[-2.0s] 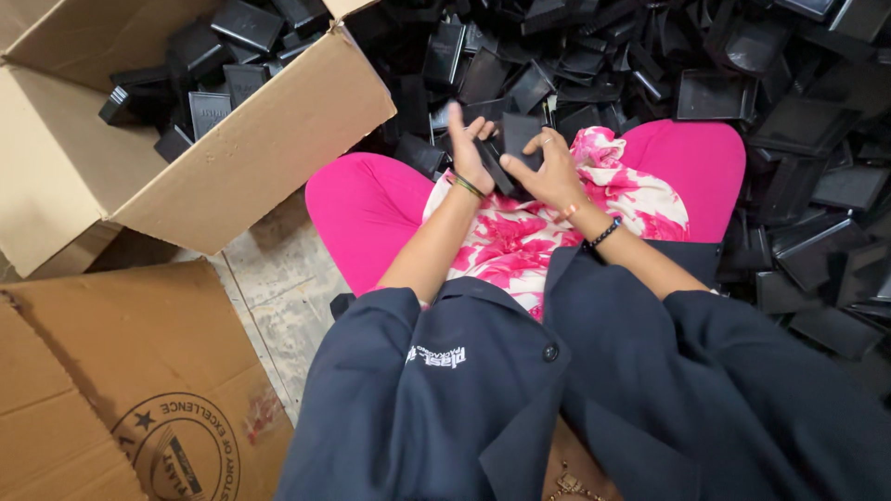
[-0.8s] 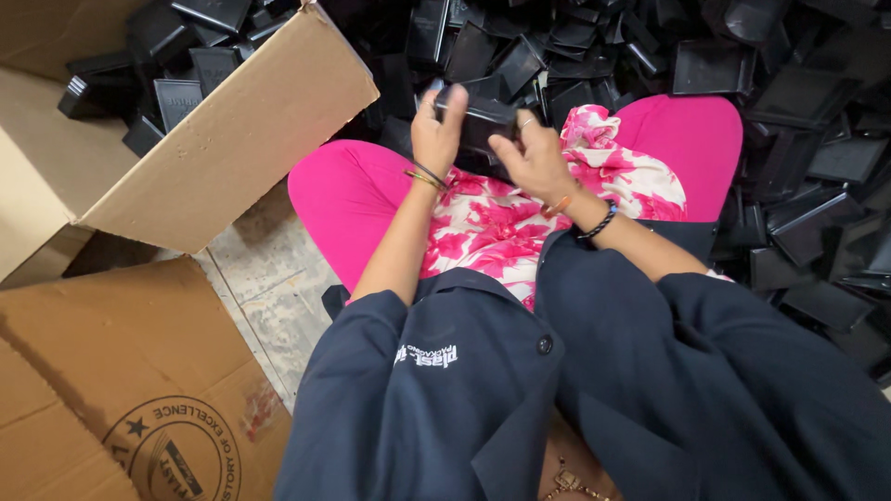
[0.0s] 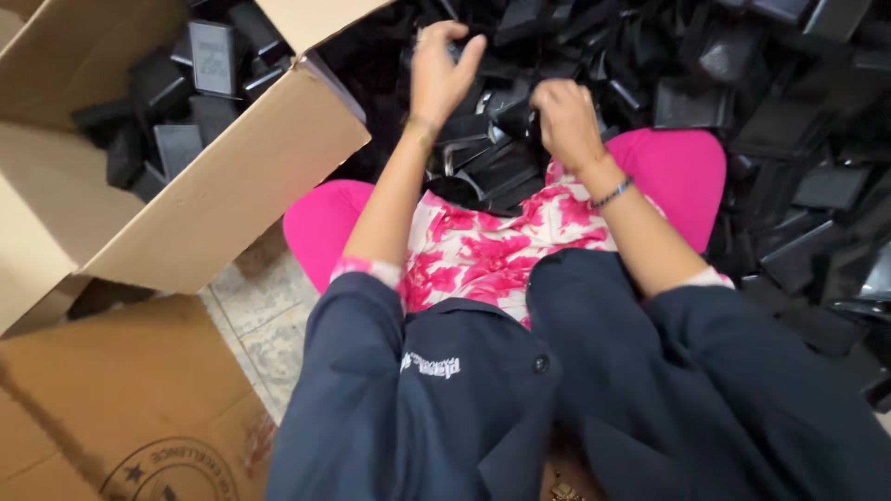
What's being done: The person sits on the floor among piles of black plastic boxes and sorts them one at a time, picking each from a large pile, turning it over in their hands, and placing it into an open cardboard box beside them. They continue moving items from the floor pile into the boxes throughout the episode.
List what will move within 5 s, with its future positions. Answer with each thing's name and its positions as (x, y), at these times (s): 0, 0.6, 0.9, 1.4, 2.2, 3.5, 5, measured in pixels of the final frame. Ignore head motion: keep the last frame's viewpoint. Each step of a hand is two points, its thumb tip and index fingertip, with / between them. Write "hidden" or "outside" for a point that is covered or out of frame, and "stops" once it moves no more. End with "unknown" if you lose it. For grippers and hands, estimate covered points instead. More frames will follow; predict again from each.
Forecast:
black plastic case: hidden (497, 12) (386, 118) (427, 120) (465, 128) (230, 57) (230, 57)
black plastic lid: hidden hidden (478, 96) (461, 100) (471, 127) hidden hidden
black plastic case: hidden hidden hidden hidden hidden (516, 111) (459, 133)
left hand: (485, 30)/(464, 19) (500, 8)/(493, 1) (354, 102)/(402, 92) (403, 95)/(412, 73) (459, 132)/(452, 115) (457, 72)/(447, 51) (424, 107)/(432, 111)
right hand: (543, 115)/(536, 104) (497, 141)/(512, 125) (462, 111)/(498, 83) (459, 115)/(475, 83) (468, 160)/(484, 107) (522, 134)/(532, 103) (467, 160)/(477, 135)

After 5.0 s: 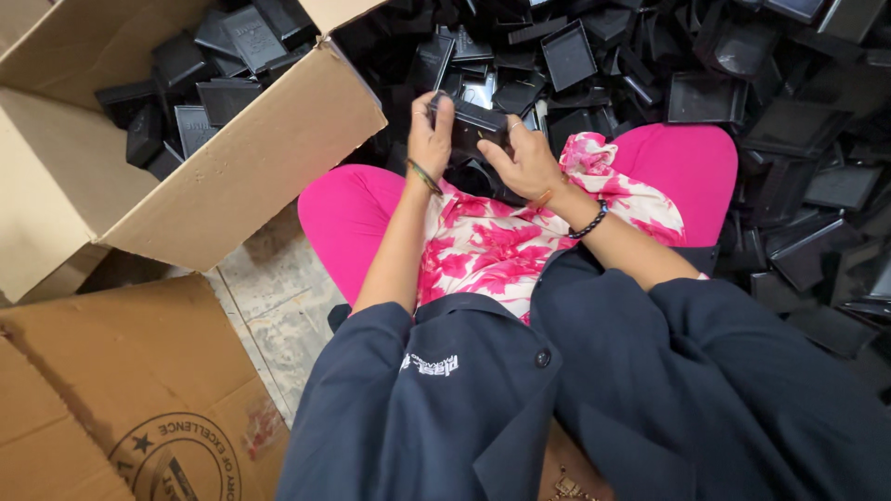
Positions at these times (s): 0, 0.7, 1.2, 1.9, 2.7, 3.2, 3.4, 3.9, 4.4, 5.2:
black plastic case: hidden hidden (565, 134) (555, 89) (492, 112) (455, 156) (320, 76) hidden hidden hidden
black plastic case: hidden hidden hidden hidden hidden hidden hidden (560, 74) (587, 90) (483, 119)
left hand: (440, 98)/(447, 104) (437, 89)/(420, 68) (523, 46)/(509, 29) (515, 73)/(500, 76) (460, 95)/(469, 75) (462, 151)/(440, 137) (336, 79)/(269, 66) (486, 140)/(481, 120) (511, 136)/(507, 115) (426, 96)/(468, 80)
right hand: (481, 151)/(491, 128) (518, 98)/(516, 87) (566, 127)/(586, 103) (546, 111)/(569, 72) (485, 142)/(492, 100) (475, 174)/(476, 149) (504, 123)/(510, 94) (564, 85)/(563, 81) (565, 113)/(607, 73) (477, 147)/(488, 104)

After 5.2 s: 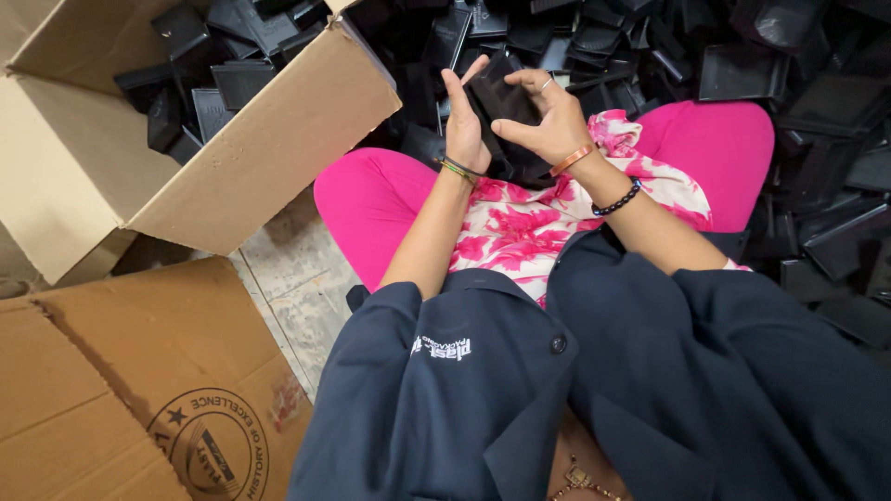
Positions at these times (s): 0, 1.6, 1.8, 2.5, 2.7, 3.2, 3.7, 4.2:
black ribbed plastic case: hidden (588, 20) (584, 51) (505, 76) (485, 93) (497, 100) (469, 105) (194, 6)
black plastic tray: hidden (507, 78) (511, 86) (475, 116) (478, 110) (489, 109) (469, 111) hidden
left hand: (442, 74)/(486, 55) (528, 88)/(514, 39) (536, 103)/(516, 44) (436, 65)/(476, 56) (451, 54)/(492, 55) (452, 58)/(486, 45) (437, 66)/(418, 82) (453, 62)/(438, 46)
right hand: (495, 128)/(507, 81) (573, 26)/outside (596, 43)/(622, 7) (512, 95)/(523, 59) (492, 115)/(499, 75) (495, 129)/(504, 88) (494, 122)/(491, 98) unknown

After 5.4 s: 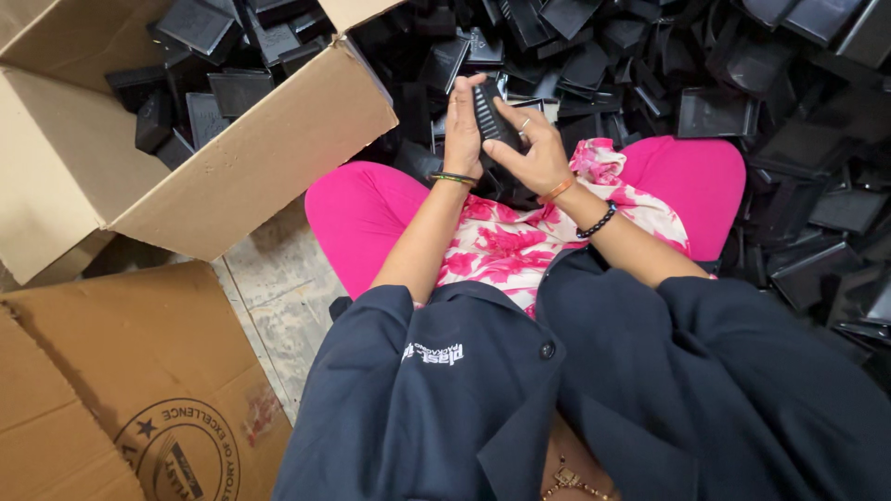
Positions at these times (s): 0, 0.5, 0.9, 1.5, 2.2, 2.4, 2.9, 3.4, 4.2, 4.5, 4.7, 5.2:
black ribbed plastic case: (494, 117) (483, 126) (345, 56) hidden hidden hidden hidden hidden hidden hidden hidden hidden
black plastic tray: hidden hidden hidden (458, 56) (455, 122) hidden hidden hidden hidden hidden hidden hidden
black ribbed plastic case: hidden hidden hidden hidden (570, 69) (498, 89) (519, 113) (557, 92) (491, 126) (491, 129) (457, 127) (152, 101)
left hand: (455, 84)/(484, 78) (442, 87)/(477, 91) (320, 46)/(269, 51) (482, 57)/(451, 25) (406, 68)/(446, 63) (430, 63)/(480, 69) (529, 172)/(510, 119) (518, 112)/(518, 91) (452, 94)/(479, 78) (460, 93)/(471, 97) (445, 99)/(416, 102) (466, 89)/(446, 61)
right hand: (491, 147)/(499, 102) (486, 162)/(501, 114) (482, 78)/(490, 40) unknown

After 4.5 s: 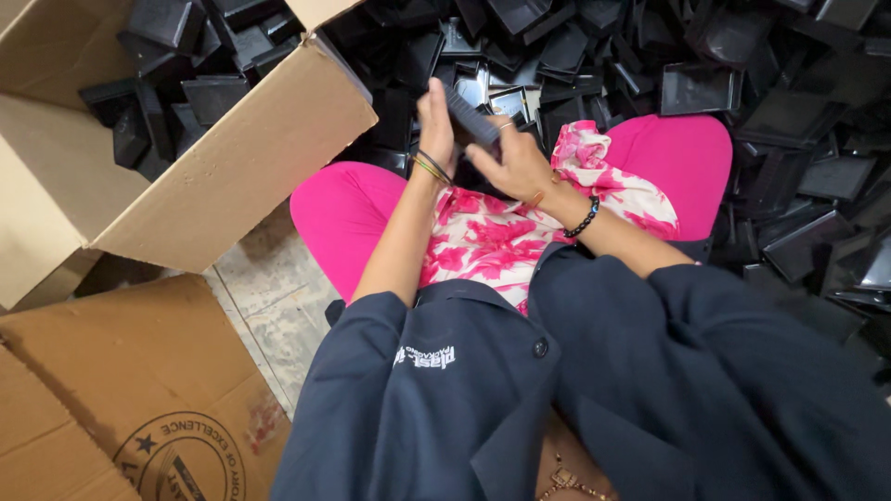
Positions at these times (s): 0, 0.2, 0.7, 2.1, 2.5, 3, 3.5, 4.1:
black ribbed plastic case: (471, 120) (435, 120) (116, 117) stops
black ribbed plastic case: hidden hidden hidden (475, 91) (466, 120) (376, 83) (143, 90) hidden
left hand: (439, 85)/(451, 88) (423, 92)/(393, 97) (444, 80)/(422, 53) (442, 66)/(473, 67) (428, 71)/(470, 86) (331, 67)/(316, 78) (515, 84)/(494, 40) (486, 87)/(472, 85)
right hand: (471, 154)/(484, 116) (462, 139)/(464, 115) (504, 31)/outside (478, 114)/(486, 82) (467, 153)/(480, 103) (478, 109)/(479, 74) (533, 42)/(537, 15) (545, 108)/(584, 63)

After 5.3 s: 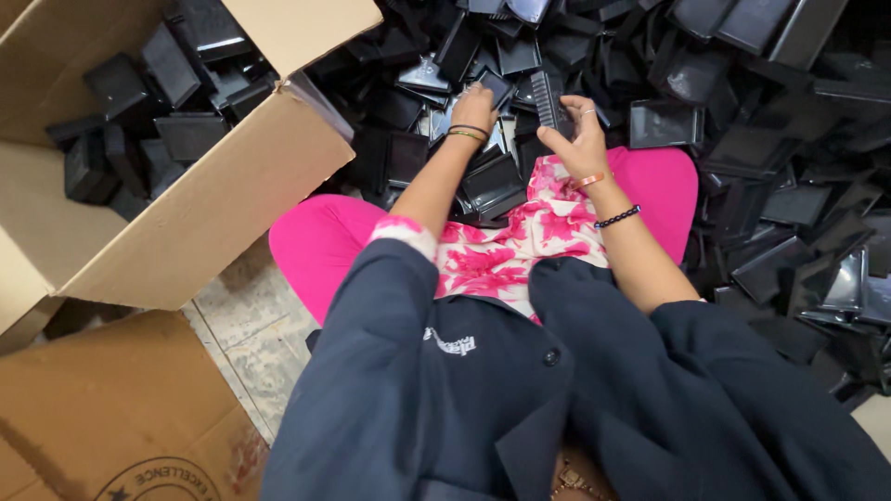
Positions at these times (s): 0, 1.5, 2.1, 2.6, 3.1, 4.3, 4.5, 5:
black ribbed plastic case: (548, 103) (449, 130) (144, 62) (187, 88) hidden hidden hidden hidden
black plastic tray: (490, 92) (441, 136) (147, 67) (188, 91) hidden hidden hidden hidden
black ribbed plastic lid: hidden hidden hidden hidden (551, 95) (466, 125) (469, 122) (461, 145)
black plastic tray: hidden hidden hidden hidden (491, 53) (448, 133) (438, 135) (452, 151)
left hand: (509, 100)/(497, 86) (409, 107)/(445, 110) (179, 74)/(80, 76) (420, 158)/(381, 123) (475, 56)/(471, 24) (422, 95)/(446, 89) (407, 97)/(438, 87) (421, 106)/(455, 109)
right hand: (543, 129)/(562, 100) (449, 180)/(456, 125) (456, 111)/(463, 80) (492, 64)/(501, 31) (564, 97)/(563, 75) (455, 151)/(474, 114) (459, 144)/(476, 108) (457, 169)/(466, 133)

